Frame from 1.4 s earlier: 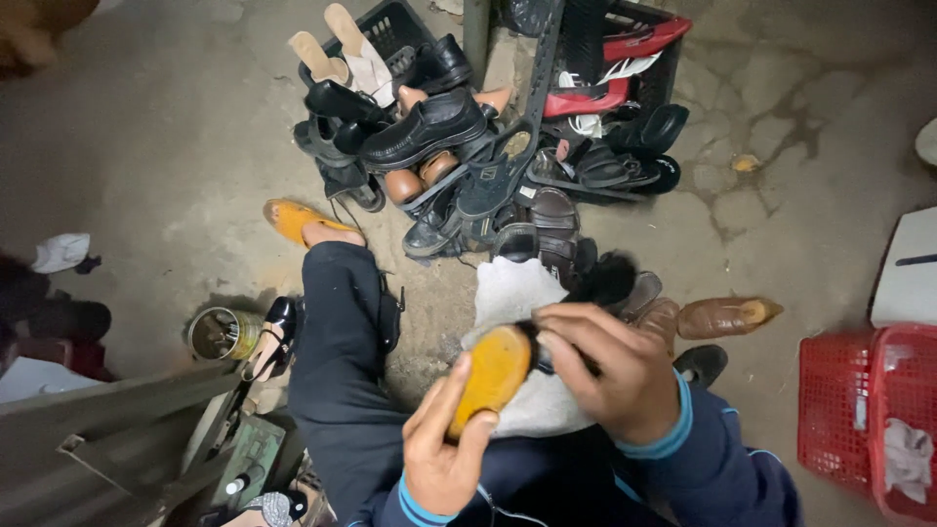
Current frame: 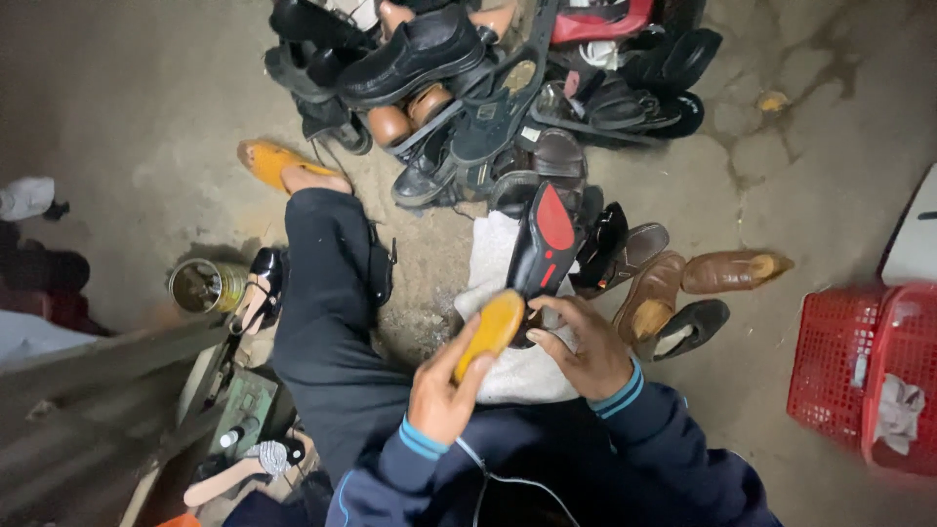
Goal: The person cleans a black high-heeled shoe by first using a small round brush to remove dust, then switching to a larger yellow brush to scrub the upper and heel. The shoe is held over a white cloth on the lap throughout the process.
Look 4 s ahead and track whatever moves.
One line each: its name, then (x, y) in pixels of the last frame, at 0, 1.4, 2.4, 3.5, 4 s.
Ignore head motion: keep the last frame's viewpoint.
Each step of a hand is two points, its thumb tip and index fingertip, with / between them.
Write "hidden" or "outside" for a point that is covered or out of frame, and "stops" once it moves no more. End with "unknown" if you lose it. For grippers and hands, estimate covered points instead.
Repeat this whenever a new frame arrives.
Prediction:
yellow wooden shoe brush: (489, 334) (505, 342) (484, 303) (460, 310) (513, 334)
black high-heeled shoe with red sole: (543, 256) (540, 255) (541, 302) (541, 319) (552, 321)
left hand: (485, 359)/(478, 319) (500, 368)/(491, 327) (487, 333)/(473, 294) (456, 335)/(445, 303) (508, 367)/(491, 320)
right hand: (532, 332)/(533, 302) (551, 306)/(572, 265) (572, 317)/(569, 291) (578, 345)/(580, 299) (586, 348)/(592, 302)

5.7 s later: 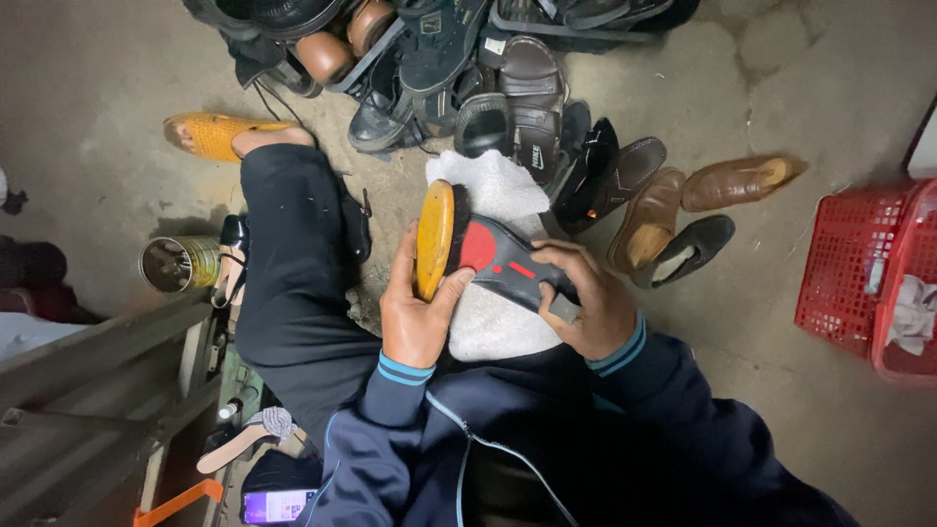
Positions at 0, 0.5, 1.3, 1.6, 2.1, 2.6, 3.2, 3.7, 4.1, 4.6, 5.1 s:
yellow wooden shoe brush: (438, 237) (437, 235) (406, 233) (397, 234) (397, 242) (400, 242) (396, 235) (406, 237) (435, 271) (440, 277) (456, 286)
black high-heeled shoe with red sole: (511, 265) (512, 265) (508, 265) (508, 288) (498, 279) (499, 278) (515, 280) (516, 274) (512, 276) (486, 272) (475, 236)
left hand: (468, 271)/(408, 222) (469, 272)/(407, 223) (436, 261)/(384, 225) (435, 266)/(409, 233) (443, 277)/(412, 243) (453, 280)/(404, 233) (447, 272)/(406, 231) (402, 271)/(384, 236) (443, 302)/(417, 259) (441, 319)/(416, 272) (451, 327)/(436, 279)
right hand: (540, 278)/(532, 259) (546, 281)/(536, 255) (563, 274)/(549, 248) (552, 282)/(540, 264) (517, 288)/(504, 280) (513, 276)/(511, 268) (553, 301)/(609, 224) (547, 310)/(613, 222) (527, 300)/(577, 223) (538, 276)/(538, 250) (529, 262)/(519, 246)

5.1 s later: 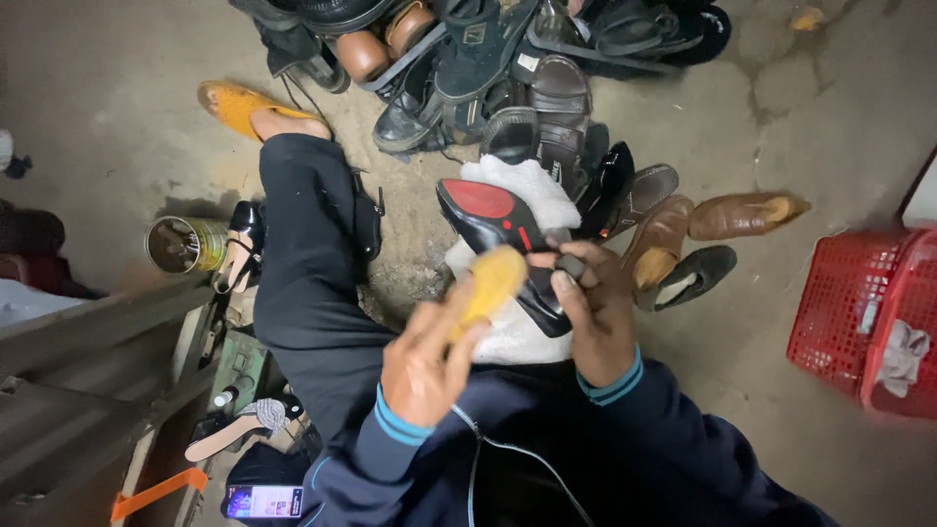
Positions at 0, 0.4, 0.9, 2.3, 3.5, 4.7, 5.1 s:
yellow wooden shoe brush: (486, 290) (502, 297) (493, 276) (426, 255) (470, 242) (477, 266) (455, 266)
black high-heeled shoe with red sole: (509, 242) (502, 241) (529, 248) (563, 268) (568, 269) (526, 301) (513, 304)
left hand: (477, 330)/(467, 281) (505, 334)/(498, 288) (500, 312)/(487, 267) (432, 279)/(415, 242) (478, 265)/(464, 226) (468, 298)/(467, 255) (444, 302)/(444, 258)
right hand: (562, 272)/(551, 255) (563, 260)/(556, 236) (582, 266)/(574, 244) (650, 251)/(626, 239) (632, 244)/(605, 266) (550, 285)/(543, 255) (551, 292)/(525, 257)

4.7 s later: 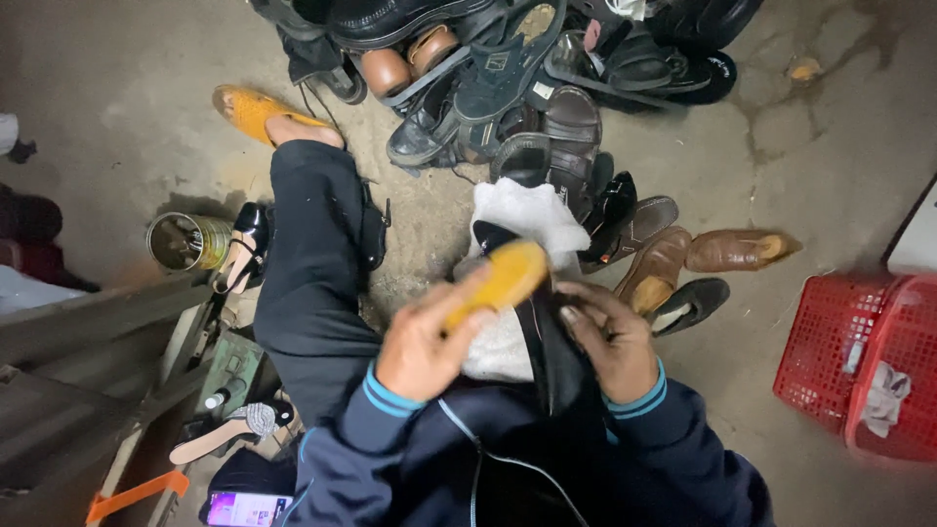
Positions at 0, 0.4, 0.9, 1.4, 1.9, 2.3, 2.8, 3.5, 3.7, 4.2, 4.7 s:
yellow wooden shoe brush: (496, 285) (475, 284) (501, 316) (504, 329) (512, 359) (525, 348) (510, 321) (497, 336) (518, 349) (525, 355) (509, 337)
black high-heeled shoe with red sole: (539, 322) (526, 324) (521, 292) (523, 257) (523, 253) (546, 237) (545, 224) (586, 215) (595, 215) (543, 248) (561, 268)
left hand: (485, 316)/(487, 274) (463, 318)/(465, 276) (484, 350)/(489, 304) (506, 356)/(506, 311) (508, 391)/(504, 344) (517, 373)/(515, 328) (509, 347)/(506, 304) (497, 368)/(481, 329) (516, 381)/(502, 345) (518, 379)/(513, 348) (496, 367)/(486, 327)
right hand: (563, 308)/(558, 278) (564, 315)/(541, 279) (582, 292)/(556, 258) (571, 283)/(558, 245) (562, 281)/(557, 237) (582, 260)/(577, 222) (576, 263)/(574, 226) (611, 236)/(625, 205) (598, 253)/(605, 217) (543, 314)/(540, 277) (594, 304)/(553, 309)

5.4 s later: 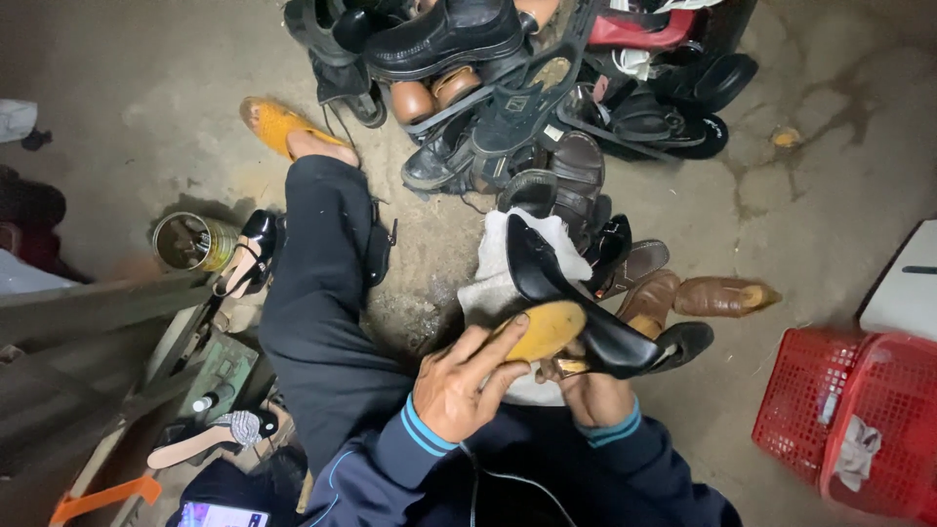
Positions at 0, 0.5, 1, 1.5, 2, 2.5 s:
yellow wooden shoe brush: (536, 334) (590, 360) (540, 338) (509, 326) (482, 300) (493, 292)
black high-heeled shoe with red sole: (571, 300) (558, 287) (567, 308) (590, 316) (587, 316) (584, 326)
left hand: (524, 365)/(521, 320) (569, 397)/(573, 344) (529, 373)/(528, 320) (498, 358)/(497, 324) (478, 329)/(473, 291) (489, 319)/(485, 279)
right hand: (566, 337)/(552, 320) (586, 369)/(608, 296) (580, 372)/(604, 302) (658, 324)/(628, 322) (643, 331)/(627, 293) (614, 349)/(624, 306)

